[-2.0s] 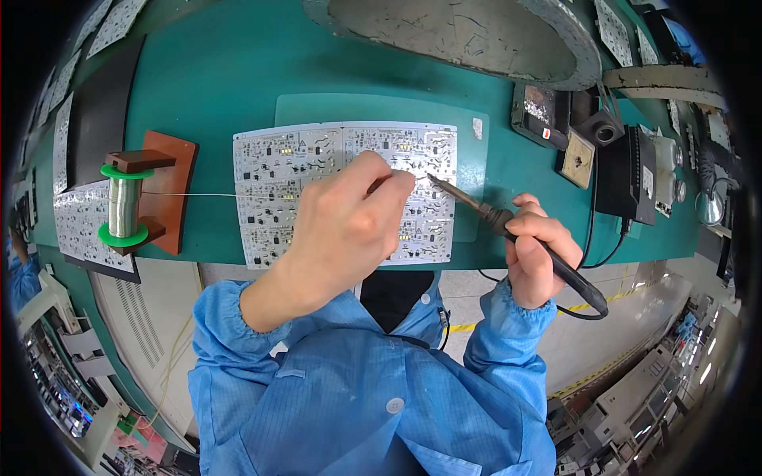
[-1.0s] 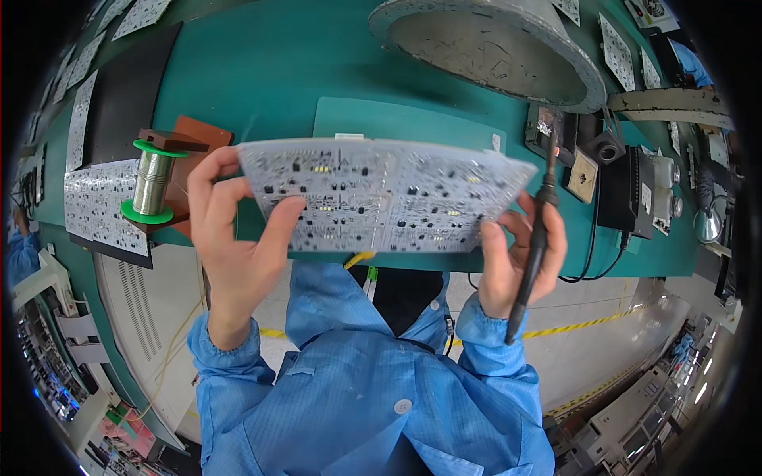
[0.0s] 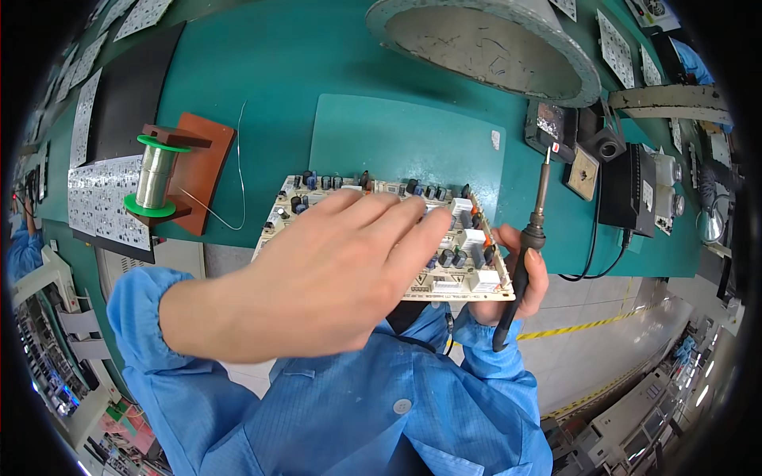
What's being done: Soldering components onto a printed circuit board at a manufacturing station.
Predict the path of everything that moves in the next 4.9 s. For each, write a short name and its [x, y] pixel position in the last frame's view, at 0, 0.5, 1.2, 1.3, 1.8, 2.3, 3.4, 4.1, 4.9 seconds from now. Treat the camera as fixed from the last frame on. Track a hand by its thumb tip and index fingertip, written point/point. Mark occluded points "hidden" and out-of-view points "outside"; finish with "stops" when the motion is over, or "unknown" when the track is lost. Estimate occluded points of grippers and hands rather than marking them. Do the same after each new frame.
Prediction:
black-handled soldering iron: [531, 244] [578, 255] [469, 247] [470, 244] [481, 229] [481, 227] [534, 228] [562, 259] [530, 218]
white circuit board panel: [393, 238] [427, 204] [363, 189] [364, 189] [364, 190] [363, 190] [364, 192] [423, 279] [406, 185]
left hand: [376, 286]/[428, 216] [369, 245]/[404, 201] [361, 175]/[378, 157] [361, 174]/[375, 156] [362, 173]/[379, 156] [361, 174]/[381, 156] [361, 183]/[389, 153] [381, 348]/[457, 252] [325, 181]/[319, 165]
right hand: [484, 265]/[527, 252] [525, 288]/[576, 268] [474, 272]/[476, 250] [478, 271]/[475, 242] [496, 243]/[486, 224] [496, 241]/[487, 220] [563, 261]/[546, 221] [534, 277]/[534, 244] [484, 233]/[521, 216]

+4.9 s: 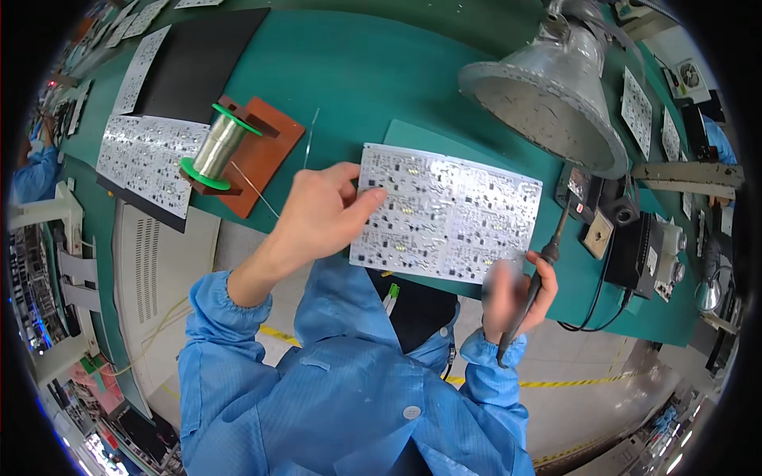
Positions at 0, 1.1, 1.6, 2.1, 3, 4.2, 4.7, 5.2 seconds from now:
black-handled soldering iron: [545, 262] [528, 277] [522, 285] [526, 282] [529, 276] [579, 270] [571, 244] [561, 249]
thin silver solder wire: [306, 161] [313, 212] [323, 206] [325, 207] [327, 204] [330, 146] [311, 155] [319, 157]
left hand: [376, 195]/[370, 179] [414, 251]/[423, 247] [427, 243]/[431, 241] [426, 240]/[432, 240] [430, 236]/[436, 234] [322, 169]/[340, 158] [316, 174]/[327, 171] [317, 194]/[321, 196]
right hand: [502, 269]/[538, 259] [533, 303]/[533, 278] [527, 299]/[524, 284] [528, 292]/[526, 278] [535, 287]/[533, 272] [581, 291]/[581, 261] [556, 250]/[581, 228] [537, 251]/[570, 231]

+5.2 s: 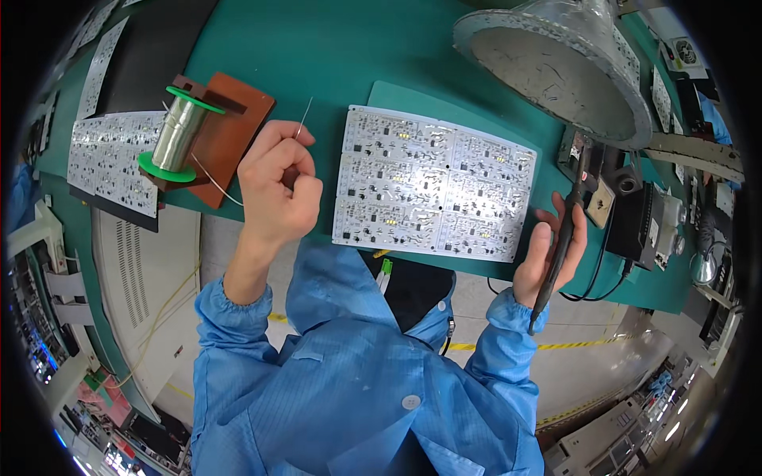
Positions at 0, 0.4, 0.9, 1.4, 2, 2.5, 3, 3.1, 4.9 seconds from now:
black-handled soldering iron: [568, 224] [555, 222] [564, 232] [555, 222] [575, 249] [562, 272] [584, 271] [583, 269] [582, 257]
white circuit board panel: [441, 187] [442, 185] [440, 185] [441, 185] [462, 255] [452, 279] [494, 284] [499, 282] [356, 218]
thin silver solder wire: [298, 131] [300, 131] [330, 150] [322, 144] [313, 149] stops
left hand: [298, 173]/[303, 175] [297, 183]/[297, 180] [315, 164]/[318, 150] [343, 179]/[341, 161] [327, 234]/[304, 214] [355, 252]/[334, 234] [437, 241]/[436, 221] [442, 240]/[442, 219] [215, 154]/[184, 154]
right hand: [544, 226]/[577, 204] [522, 219]/[564, 200] [551, 243]/[577, 216] [522, 220]/[562, 200] [535, 251]/[588, 245] [513, 283]/[537, 248] [552, 289]/[564, 277] [552, 279]/[565, 270] [518, 267]/[571, 261]

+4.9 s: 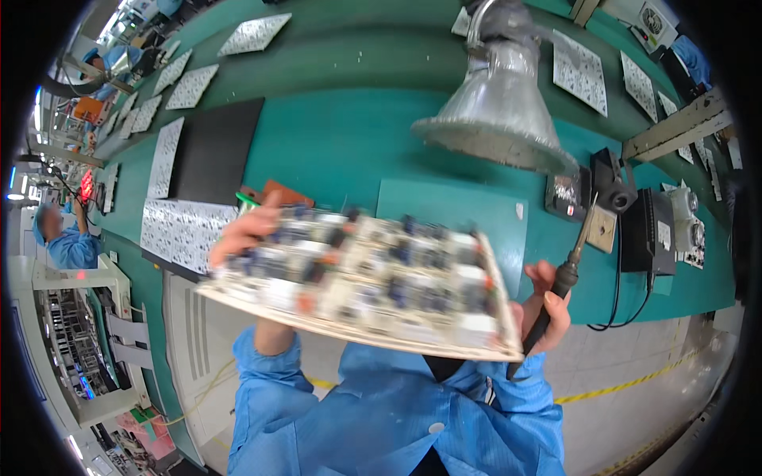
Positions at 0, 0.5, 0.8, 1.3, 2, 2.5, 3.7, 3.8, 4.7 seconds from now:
black-handled soldering iron: [563, 283] [559, 278] [557, 275] [554, 281] [558, 278] [560, 273] [527, 286] [525, 287] [443, 331]
white circuit board panel: [363, 280] [328, 29] [333, 39] [342, 26] [350, 26] [350, 26] hidden hidden hidden
white circuit board panel: hidden [458, 20] [458, 20] [458, 20] [440, 6] [293, 24] [456, 254] [457, 254] [451, 253]
thin silver solder wire: [345, 200] [345, 200] [345, 200] [345, 200] [345, 200] [345, 200] [345, 200] [333, 230] [295, 281]
left hand: [276, 245]/[257, 244] [297, 16]/[270, 25] [345, 40]/[300, 26] [373, 40]/[347, 28] outside/[412, 4] [200, 21]/[211, 13] [345, 224]/[338, 216] [345, 230]/[340, 225] [367, 309]/[359, 312]
right hand: [508, 305]/[549, 289] [528, 293]/[553, 278] [525, 293]/[550, 276] [515, 301]/[547, 285] [523, 301]/[551, 283] [530, 286]/[557, 269] [495, 302]/[514, 291] [498, 301]/[512, 288] [439, 350]/[445, 339]

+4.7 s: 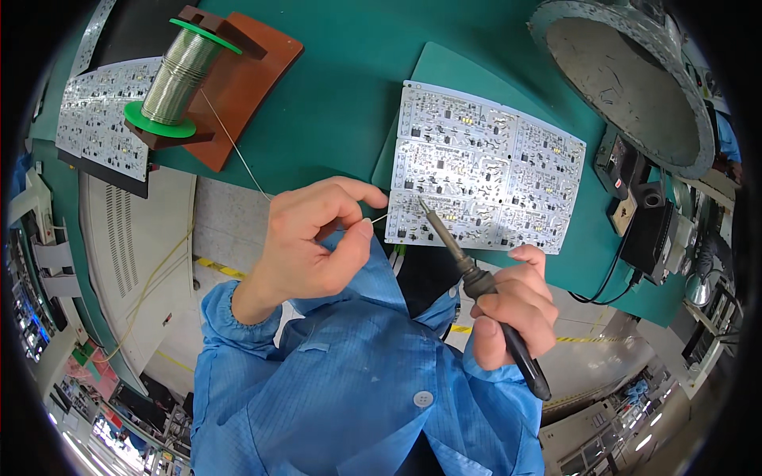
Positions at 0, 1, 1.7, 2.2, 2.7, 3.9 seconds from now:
black-handled soldering iron: [482, 288] [463, 290] [487, 246] [487, 237] [520, 240] [510, 196]
thin silver solder wire: [256, 181] [258, 182] [262, 169] [265, 165] [261, 160] [261, 140]
left hand: [358, 227]/[347, 233] [368, 224]/[360, 229] [380, 172]/[377, 172] [389, 167]/[385, 164] [378, 165]/[379, 166] [393, 121]/[386, 123]
right hand: [475, 316]/[484, 301] [455, 311]/[466, 301] [483, 269]/[493, 258] [481, 260]/[491, 245] [516, 269]/[525, 249] [497, 220]/[507, 195]

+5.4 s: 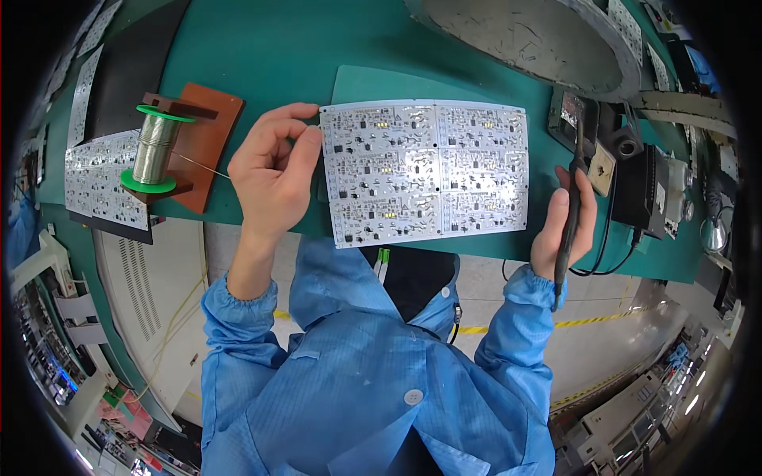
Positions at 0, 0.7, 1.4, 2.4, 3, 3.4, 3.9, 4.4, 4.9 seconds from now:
black-handled soldering iron: [575, 196] [552, 209] [518, 270] [531, 243] [521, 227] [531, 227] [522, 227] [539, 220] [580, 208]
thin silver solder wire: [217, 173] [221, 175] [288, 185] [285, 169] [287, 158] [285, 158] [289, 157] [284, 159] [271, 152]
left hand: [314, 135]/[310, 137] [315, 152]/[313, 150] [421, 218]/[430, 216] [416, 194]/[424, 190] [418, 176]/[430, 169] [417, 172]/[428, 168] [424, 174]/[435, 168] [418, 177]/[427, 172] [401, 165]/[414, 156]
right hand: [560, 192]/[579, 172] [526, 214]/[556, 190] [505, 280]/[513, 270] [523, 265]/[530, 246] [511, 234]/[517, 223] [524, 239]/[529, 223] [514, 234]/[520, 221] [535, 239]/[540, 214] [576, 231]/[582, 197]

